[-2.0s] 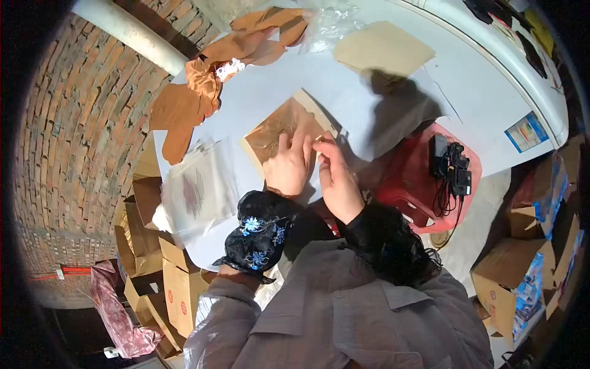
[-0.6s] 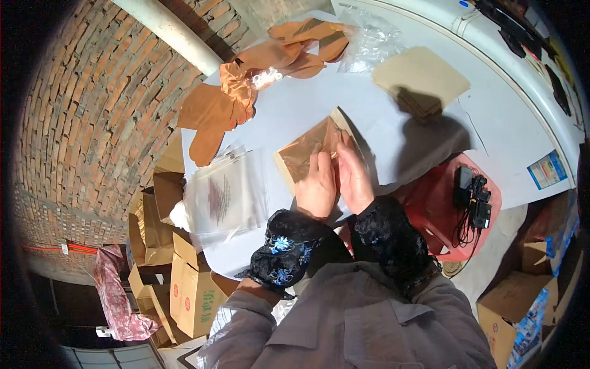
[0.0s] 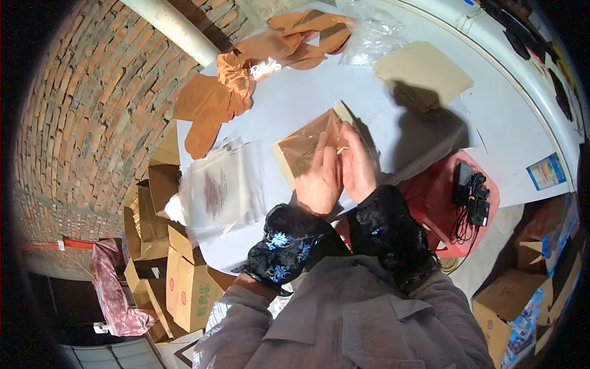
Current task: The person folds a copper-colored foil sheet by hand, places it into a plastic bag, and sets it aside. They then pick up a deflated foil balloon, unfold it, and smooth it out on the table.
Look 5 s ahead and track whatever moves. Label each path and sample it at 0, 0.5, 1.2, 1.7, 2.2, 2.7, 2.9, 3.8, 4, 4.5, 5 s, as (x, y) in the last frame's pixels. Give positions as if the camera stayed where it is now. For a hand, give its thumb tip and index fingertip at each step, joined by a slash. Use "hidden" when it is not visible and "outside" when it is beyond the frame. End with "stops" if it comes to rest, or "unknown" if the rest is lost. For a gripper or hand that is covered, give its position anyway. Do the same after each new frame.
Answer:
left hand: (335, 163)/(331, 149) (326, 143)/(324, 125) (338, 135)/(329, 122) (343, 137)/(330, 123) (350, 143)/(331, 123) (329, 140)/(322, 120) (322, 159)/(312, 133) (340, 174)/(314, 138) (343, 178)/(311, 136) (332, 172)/(308, 139) (343, 183)/(308, 141)
right hand: (350, 126)/(334, 124) (361, 123)/(337, 122) (340, 156)/(349, 131) (343, 164)/(341, 146) (368, 186)/(363, 172) (352, 176)/(341, 144) (348, 179)/(341, 145) (336, 130)/(328, 117) (369, 105)/(363, 99) (355, 115)/(352, 112) (350, 130)/(356, 129)

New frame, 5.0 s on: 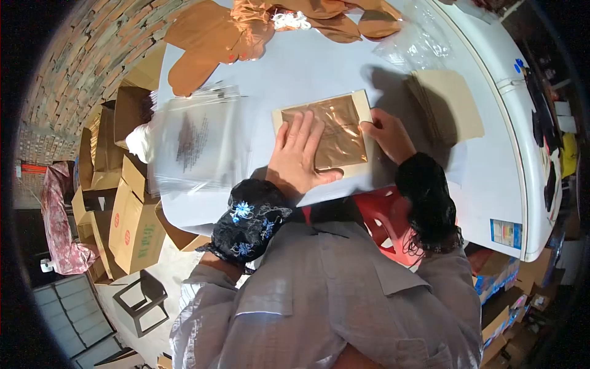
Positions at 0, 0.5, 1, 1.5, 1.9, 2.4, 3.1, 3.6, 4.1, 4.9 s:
left hand: (338, 177)/(319, 122) (338, 176)/(319, 121) (339, 177)/(329, 128) (321, 148)/(319, 120) (320, 146)/(318, 118) (320, 146)/(318, 118) (325, 182)/(320, 137) (321, 166)/(316, 142) (328, 170)/(317, 142) (328, 170)/(318, 133)
right hand: (363, 126)/(367, 126) (364, 116)/(358, 115) (374, 110)/(378, 94) (334, 199)/(333, 177) (328, 197)/(330, 172) (329, 197)/(329, 173) (333, 201)/(334, 178) (330, 199)/(332, 176) (320, 187)/(335, 156) (323, 186)/(336, 164)

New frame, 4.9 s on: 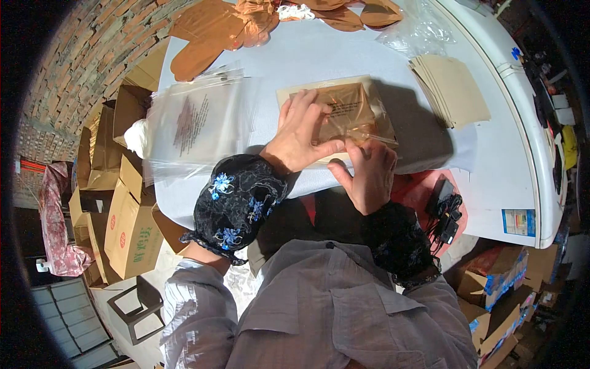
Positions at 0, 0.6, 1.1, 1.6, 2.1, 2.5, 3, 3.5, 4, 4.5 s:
left hand: (339, 148)/(326, 109) (342, 158)/(340, 119) (342, 156)/(343, 122) (343, 156)/(354, 130) (352, 162)/(360, 134) (355, 170)/(355, 136) (358, 163)/(355, 132) (355, 167)/(357, 134) (352, 170)/(350, 146) (350, 173)/(345, 152)
right hand: (332, 168)/(348, 141) (336, 170)/(347, 145) (352, 189)/(366, 155) (364, 186)/(385, 154) (426, 79)/(424, 70) (423, 31)/(428, 31) (420, 16)/(428, 20) outside/(429, 3) (420, 31)/(419, 27) (416, 28)/(422, 28)

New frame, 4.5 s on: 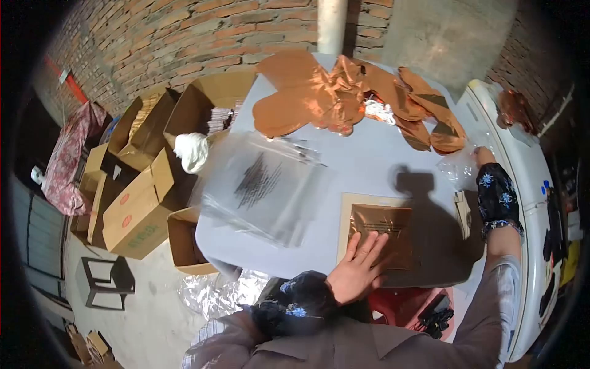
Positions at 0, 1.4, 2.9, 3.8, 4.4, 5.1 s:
left hand: (378, 281)/(380, 264) (389, 275)/(394, 256) (399, 265)/(401, 258) (396, 262)/(401, 253) (397, 262)/(400, 251) (404, 259)/(405, 249)
right hand: (470, 154)/(474, 155) (417, 268)/(418, 269) (404, 292)/(412, 287) (413, 276)/(418, 273) (411, 273)/(413, 271) (413, 274)/(415, 276)

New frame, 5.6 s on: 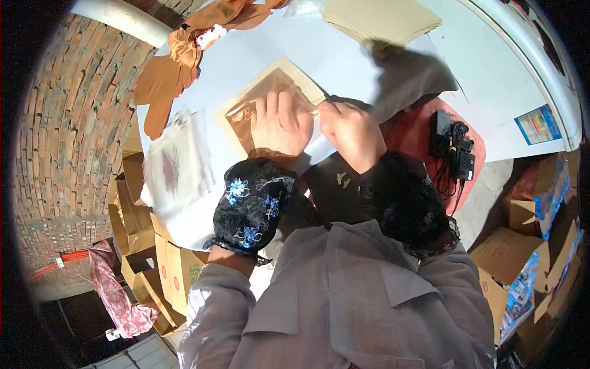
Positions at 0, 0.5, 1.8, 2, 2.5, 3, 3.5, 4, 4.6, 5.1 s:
copper foil sheet in clear plastic bag: (271, 113) (269, 113) (268, 113) (267, 111) (266, 113) (267, 113) (261, 117) (264, 115) (261, 115) (258, 117)
left hand: (300, 109)/(290, 95) (298, 106)/(292, 93) (300, 106)/(289, 96) (301, 107)/(288, 94) (302, 107)/(286, 86) (313, 115)/(288, 87) (316, 118)/(296, 86) (313, 119)/(293, 93) (312, 122)/(295, 99) (298, 116)/(288, 100)
right hand: (324, 120)/(326, 116) (314, 111)/(319, 110) (314, 107)/(318, 106) (315, 107)/(319, 106) (314, 109)/(317, 106) (364, 127)/(370, 126) (327, 116)/(336, 116) (318, 103)/(323, 100) (319, 105)/(315, 94) (296, 106)/(290, 95)

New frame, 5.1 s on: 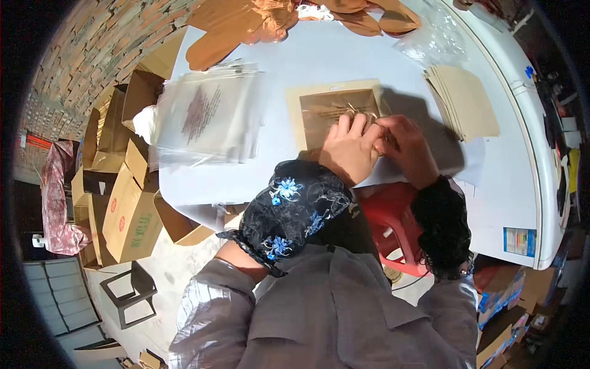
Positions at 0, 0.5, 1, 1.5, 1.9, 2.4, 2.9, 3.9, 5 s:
copper foil sheet in clear plastic bag: (340, 123) (340, 122) (354, 123) (352, 127) (350, 126) (348, 127) (348, 133) (346, 128) (344, 128)
left hand: (375, 146)/(376, 128) (346, 153)/(323, 100) (347, 155)/(339, 107) (343, 161)/(340, 110) (345, 163)/(331, 100) unknown
right hand: (383, 139)/(384, 126) (384, 139)/(379, 125) (396, 143)/(393, 135) (401, 155)/(396, 134) (399, 150)/(393, 126) (372, 156)/(362, 105) (368, 149)/(362, 112) (382, 157)/(368, 116) (379, 108)/(371, 90)

